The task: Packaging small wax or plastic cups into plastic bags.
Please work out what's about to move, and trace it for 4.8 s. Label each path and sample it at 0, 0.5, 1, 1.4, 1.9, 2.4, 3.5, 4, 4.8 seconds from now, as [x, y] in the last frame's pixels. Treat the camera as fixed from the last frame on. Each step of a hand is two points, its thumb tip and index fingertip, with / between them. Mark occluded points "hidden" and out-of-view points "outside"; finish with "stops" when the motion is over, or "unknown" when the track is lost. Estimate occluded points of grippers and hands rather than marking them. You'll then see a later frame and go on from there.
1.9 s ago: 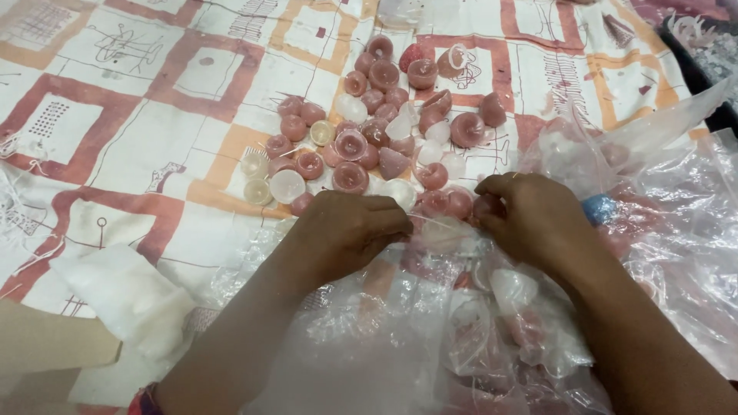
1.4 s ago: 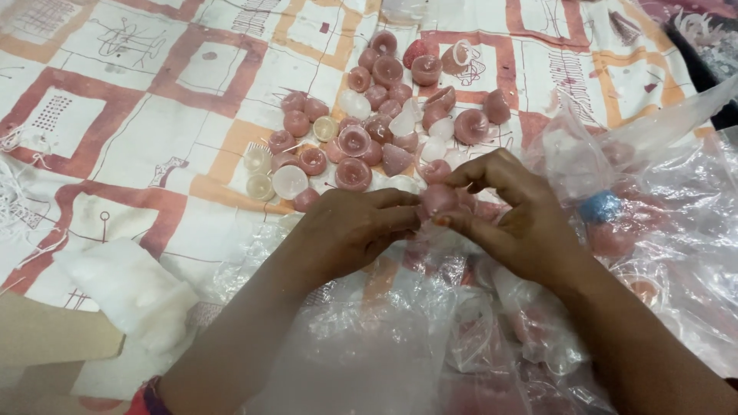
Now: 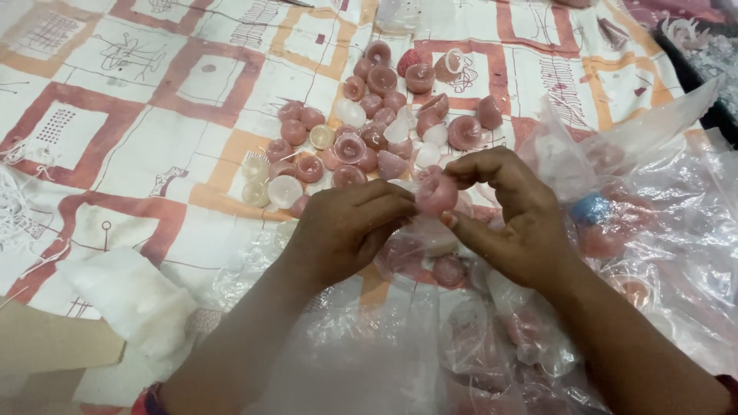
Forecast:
small clear zip bag: [415, 236] [416, 225] [421, 227] [404, 211] [401, 209] [403, 208] [405, 208] [405, 212] [380, 196]
pink wax cup: [398, 254] [399, 253] [401, 256] [390, 246] [389, 245] [388, 245] [386, 249] [387, 248] [376, 243]
pink wax cup: [436, 194] [427, 214] [421, 227] [401, 225] [399, 223] stops
white wax cup: [428, 156] [428, 156] [428, 156] [428, 156] [428, 156] [428, 156] [430, 157] [419, 152] [360, 218]
left hand: [394, 222]/[408, 208] [398, 218]/[406, 205] [395, 212]/[394, 201] [383, 195]/[382, 191] [375, 188]/[379, 182] [377, 184]/[381, 175] [365, 185]/[378, 172] [370, 181]/[385, 174] [388, 179]/[358, 115]
right hand: [449, 215]/[455, 167] [449, 205]/[441, 181] [487, 173]/[487, 150] [457, 220]/[450, 197] [456, 165]/[472, 162] [448, 179]/[438, 162] [441, 170]/[419, 146] [439, 154]/[441, 130] [420, 200]/[409, 192]

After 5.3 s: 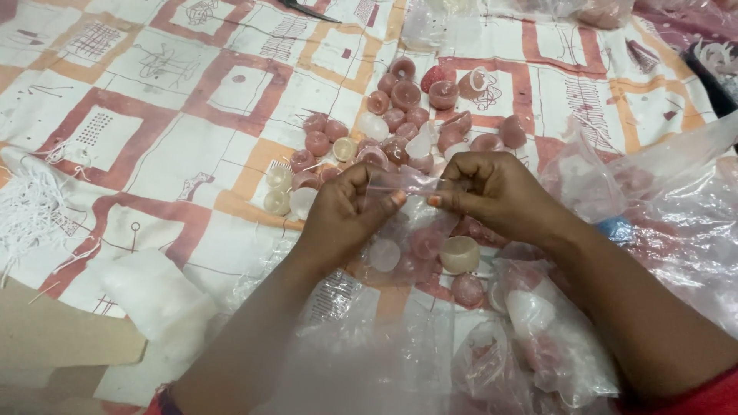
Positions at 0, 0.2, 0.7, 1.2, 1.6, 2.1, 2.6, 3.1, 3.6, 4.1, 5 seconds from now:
left hand: [399, 199]/[398, 187] [405, 200]/[409, 193] [398, 194]/[389, 193] [397, 194]/[392, 190] [396, 195]/[391, 192] [391, 191]/[380, 192] [393, 191]/[385, 190] [400, 202]/[397, 196] stops
right hand: [435, 199]/[444, 203] [431, 203]/[441, 203] [437, 200]/[444, 198] [438, 198]/[445, 196] [438, 203]/[445, 202] [436, 203]/[449, 202] [439, 199]/[435, 175] [437, 204]/[438, 204] stops

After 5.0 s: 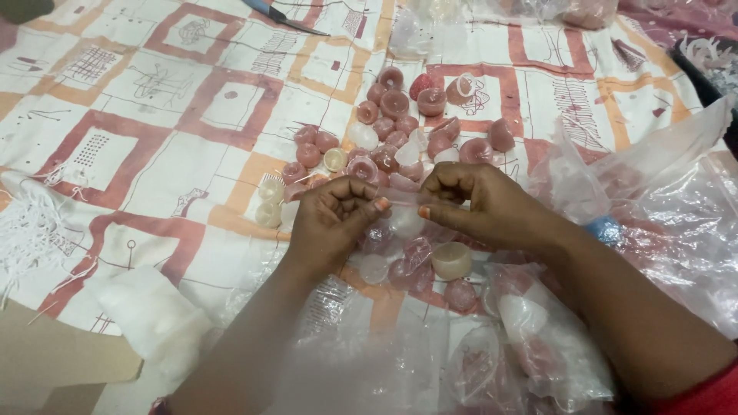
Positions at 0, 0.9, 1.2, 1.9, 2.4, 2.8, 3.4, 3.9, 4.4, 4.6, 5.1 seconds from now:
left hand: [382, 206]/[379, 200] [397, 218]/[397, 212] [399, 220]/[400, 214] [401, 223]/[399, 220] [398, 218]/[397, 215] [392, 216]/[389, 212] [402, 225]/[399, 221] [390, 210]/[385, 208] [392, 213]/[390, 210] stops
right hand: [424, 213]/[427, 214] [421, 219]/[431, 224] [421, 226]/[431, 228] [420, 229]/[432, 226] [421, 227]/[429, 225] [424, 216]/[436, 217] [420, 223]/[434, 224] [424, 215]/[441, 214] stops

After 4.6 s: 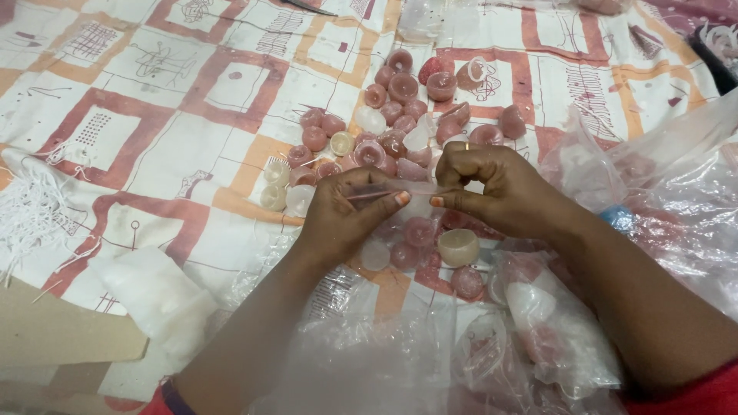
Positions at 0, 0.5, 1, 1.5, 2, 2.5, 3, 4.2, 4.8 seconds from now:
left hand: [403, 200]/[400, 195] [406, 203]/[405, 197] [408, 207]/[408, 200] [407, 209]/[404, 202] [407, 213]/[403, 208] [401, 211]/[399, 206] [399, 206]/[395, 202] [373, 180]/[364, 178] [393, 195]/[392, 193]
right hand: [435, 204]/[459, 200] [434, 204]/[455, 203] [431, 205]/[438, 201] [426, 213]/[436, 207] [426, 213]/[436, 209] [427, 209]/[432, 208] [426, 205]/[440, 207] [443, 181]/[447, 178] [433, 190]/[435, 192]

